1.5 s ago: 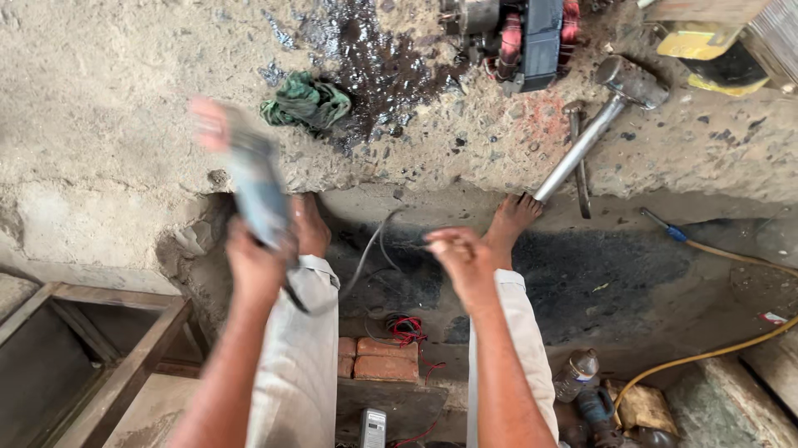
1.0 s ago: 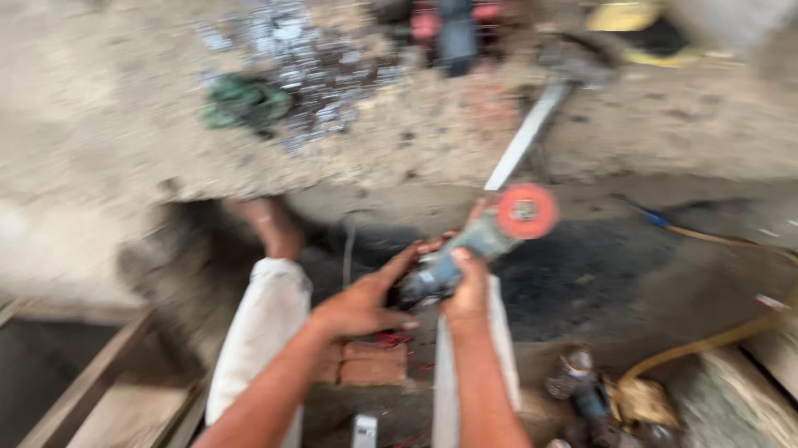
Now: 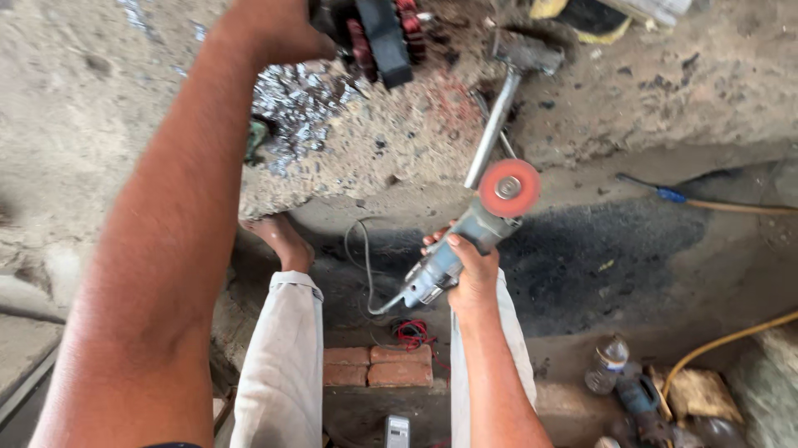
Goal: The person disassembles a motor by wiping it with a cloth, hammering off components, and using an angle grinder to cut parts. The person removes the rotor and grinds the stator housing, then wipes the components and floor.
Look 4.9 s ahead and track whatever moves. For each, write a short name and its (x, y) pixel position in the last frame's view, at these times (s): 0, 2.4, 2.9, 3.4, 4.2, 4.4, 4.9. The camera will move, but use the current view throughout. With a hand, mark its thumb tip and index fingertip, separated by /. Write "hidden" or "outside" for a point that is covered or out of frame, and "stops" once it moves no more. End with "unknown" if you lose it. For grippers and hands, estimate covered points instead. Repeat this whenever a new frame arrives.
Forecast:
blue angle grinder with red disc: (468, 239) (450, 243) (428, 242) (396, 250) stops
metal motor body with rotor: (330, 21) hidden hidden (322, 123) stops
motor stator with copper windings: (385, 37) hidden hidden (381, 131) stops
right hand: (451, 240)/(454, 226) (421, 244)/(440, 229) (401, 244)/(415, 232) (369, 258)/(399, 234) (356, 250)/(398, 229) (356, 249)/(395, 228) (356, 249)/(392, 227)

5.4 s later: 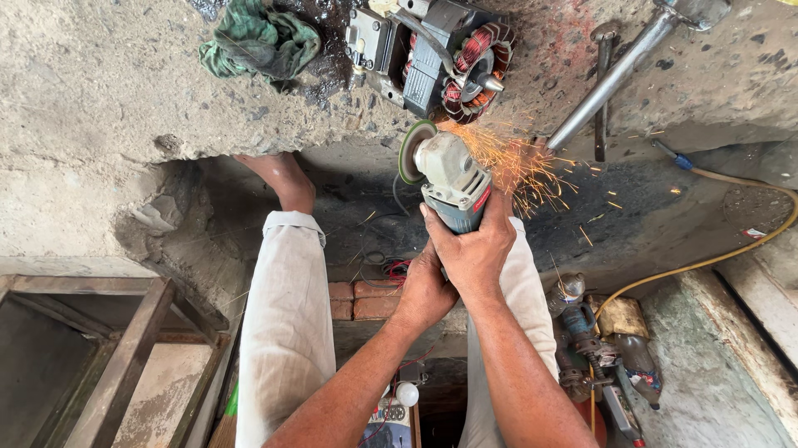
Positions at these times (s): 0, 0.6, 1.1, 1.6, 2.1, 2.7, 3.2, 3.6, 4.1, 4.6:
blue angle grinder with red disc: (458, 203) (453, 190) (446, 192) (459, 194) (451, 195) (449, 194) (447, 192) stops
left hand: (467, 272)/(457, 233) (463, 263)/(454, 222) (460, 262)/(449, 220) (452, 269)/(446, 226) (451, 274)/(448, 232) (450, 265)/(447, 227) (446, 265)/(442, 225) (444, 264)/(444, 222) (448, 266)/(444, 221) (442, 263)/(443, 226)
right hand: (424, 208)/(472, 188) (421, 198)/(473, 178) (416, 196)/(467, 173) (428, 193)/(474, 187) (426, 197)/(471, 180) (421, 194)/(467, 175) (422, 192)/(468, 175) (423, 191)/(467, 177) (425, 191)/(472, 173) (417, 192)/(462, 174)

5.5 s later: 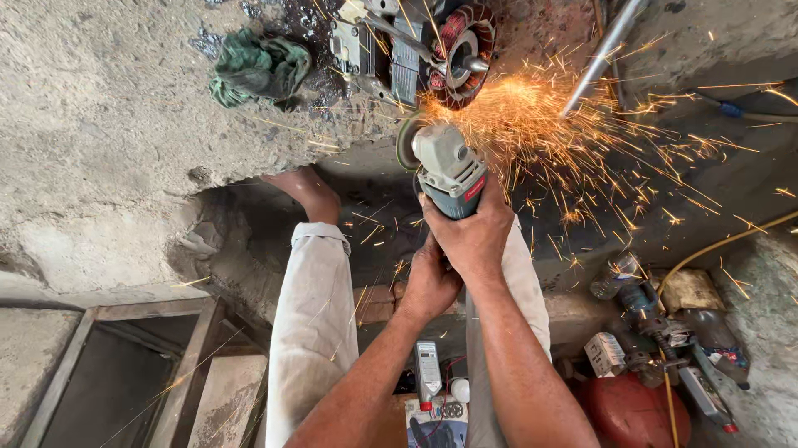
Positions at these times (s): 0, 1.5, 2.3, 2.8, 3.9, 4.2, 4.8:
blue angle grinder with red disc: (453, 189) (463, 187) (464, 185) (462, 185) (454, 175) (458, 174) (511, 207)
left hand: (463, 263)/(458, 222) (464, 260)/(456, 218) (464, 257)/(456, 216) (464, 259)/(453, 213) (464, 254)/(451, 210) (464, 253)/(449, 214) (453, 285)/(456, 223)
right hand: (423, 197)/(467, 176) (432, 193)/(475, 169) (433, 191)/(476, 167) (432, 192)/(473, 170) (428, 193)/(476, 169) (424, 189)/(485, 153) (485, 198)/(506, 188)

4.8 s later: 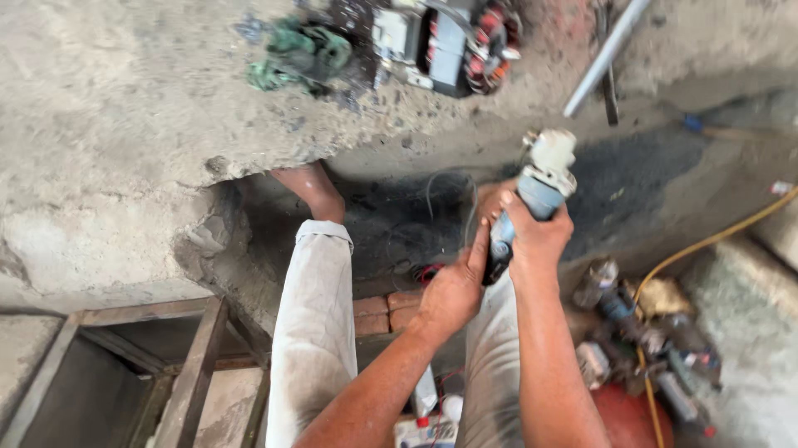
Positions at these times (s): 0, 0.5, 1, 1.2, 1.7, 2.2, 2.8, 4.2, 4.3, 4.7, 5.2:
blue angle grinder with red disc: (536, 199) (302, 222) (94, 155) (99, 126) (107, 115) (103, 139) stops
metal motor body with rotor: (400, 37) (400, 37) (400, 37) (400, 37) (400, 37) (400, 37) (400, 37) (400, 37) (400, 37) (400, 37) (415, 48)
green cloth rag: (299, 57) (299, 57) (299, 57) (299, 57) (299, 57) (299, 57) (299, 57) (299, 57) (322, 78) (280, 59) (361, 9)
steel-handled hammer: (614, 44) (614, 44) (614, 44) (614, 44) (614, 44) (614, 44) (614, 44) (614, 44) (614, 44) (646, 38) (640, 108)
left hand: (470, 280)/(476, 220) (436, 258)/(406, 205) (210, 175)/(154, 192) (200, 151)/(158, 167) (214, 155)/(148, 167) (387, 223)/(349, 208) (327, 154)/(322, 157) (318, 123)/(299, 66) (305, 106)/(304, 61) (293, 77)/(273, 98) (422, 66)/(379, 41)
right hand: (507, 195)/(524, 187) (381, 197)/(382, 160) (397, 278)/(404, 260) (454, 289)/(461, 278) (463, 276)/(468, 269) (488, 224)/(485, 217) (553, 123)/(549, 112) (632, 97)/(649, 96) (610, 93)/(639, 92) (601, 72)/(626, 69) (590, 135)/(583, 153)

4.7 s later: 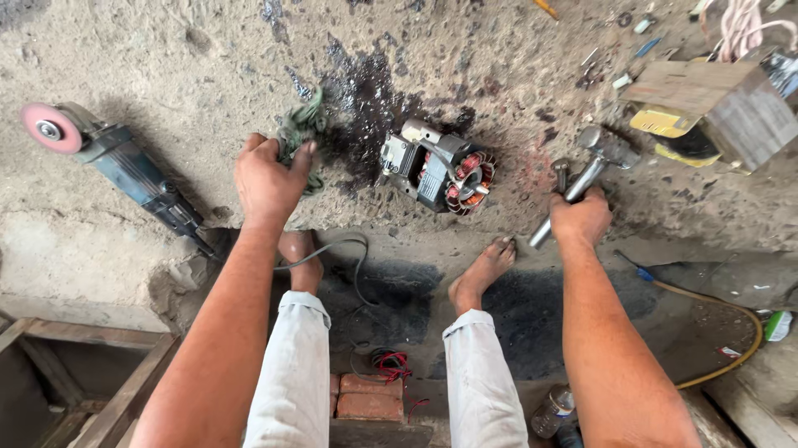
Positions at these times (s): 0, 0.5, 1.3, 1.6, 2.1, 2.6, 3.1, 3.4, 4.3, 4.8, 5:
metal motor body with rotor: (404, 156) (411, 147) (411, 145) (404, 144) (406, 142) (407, 153) (483, 175) (478, 169) (441, 171) (429, 169) (437, 168)
motor stator with copper windings: (454, 177) (454, 177) (454, 177) (454, 177) (454, 177) (463, 171) (542, 190) (543, 187) (495, 179) (480, 172) (487, 169)
green cloth rag: (301, 132) (375, 111) (376, 112) (372, 120) (378, 117) (375, 122) (454, 156) (454, 157) (426, 152) (415, 146) (418, 148)
steel-handled hammer: (586, 178) (565, 230) (507, 236) (545, 255) (499, 227) (491, 318) (519, 312) (535, 310) (698, 275) (600, 213) (572, 199)
left hand: (308, 148)/(286, 160) (414, 161)/(384, 135) (382, 163)/(369, 151) (372, 168)/(363, 144) (382, 165)/(371, 143) (416, 161)/(385, 158) (506, 190)/(458, 172) (500, 187)/(451, 175) (450, 172)/(433, 175) (438, 172)/(425, 169) (444, 172)/(425, 172)
right hand: (559, 194)/(578, 195) (541, 242)/(535, 256) (495, 237)/(481, 249) (502, 240)/(487, 247) (462, 229)/(468, 241) (464, 321)/(466, 339) (484, 314)/(484, 329) (498, 318)/(499, 331) (662, 267)/(639, 276) (566, 224)/(563, 235) (546, 215)/(549, 225)

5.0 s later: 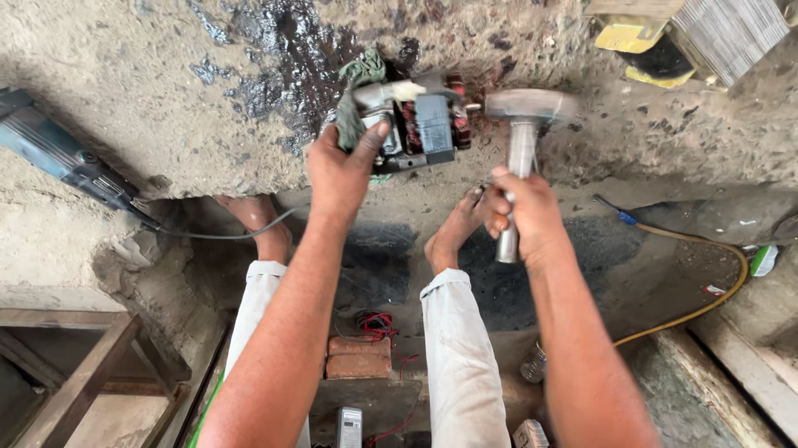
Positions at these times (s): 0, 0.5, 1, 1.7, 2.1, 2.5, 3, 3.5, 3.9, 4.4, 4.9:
metal motor body with rotor: (383, 124) (421, 142) (438, 143) (453, 141) (405, 147) (295, 47) (240, 59) stops
motor stator with copper windings: (438, 121) (476, 126) (480, 118) (472, 119) (482, 135) stops
green cloth rag: (353, 102) (380, 131) (396, 146) (416, 145) (354, 139) (352, 99) (287, 183) (320, 283) (403, 309) (359, 264) (352, 300)
steel-handled hammer: (522, 147) (529, 213) (526, 240) (519, 210) (537, 219) (485, 285) (526, 257) (645, 138) (616, 144) stops
left hand: (383, 127)/(366, 130) (444, 164)/(413, 141) (471, 172)/(434, 144) (480, 174)/(434, 160) (419, 186)/(384, 139) (283, 77)/(268, 59) (254, 225)/(262, 213) (334, 359)/(334, 342) (389, 363)/(395, 343) (360, 294)/(364, 281) (341, 289)/(358, 281)
right hand: (503, 168)/(508, 179) (503, 231)/(510, 241) (507, 256)/(517, 253) (504, 223)/(514, 224) (512, 242)/(508, 254) (469, 287)/(463, 304) (500, 271)/(497, 276) (621, 168)/(636, 161) (436, 288)/(406, 282) (369, 275)/(370, 278) (366, 275)/(351, 279)

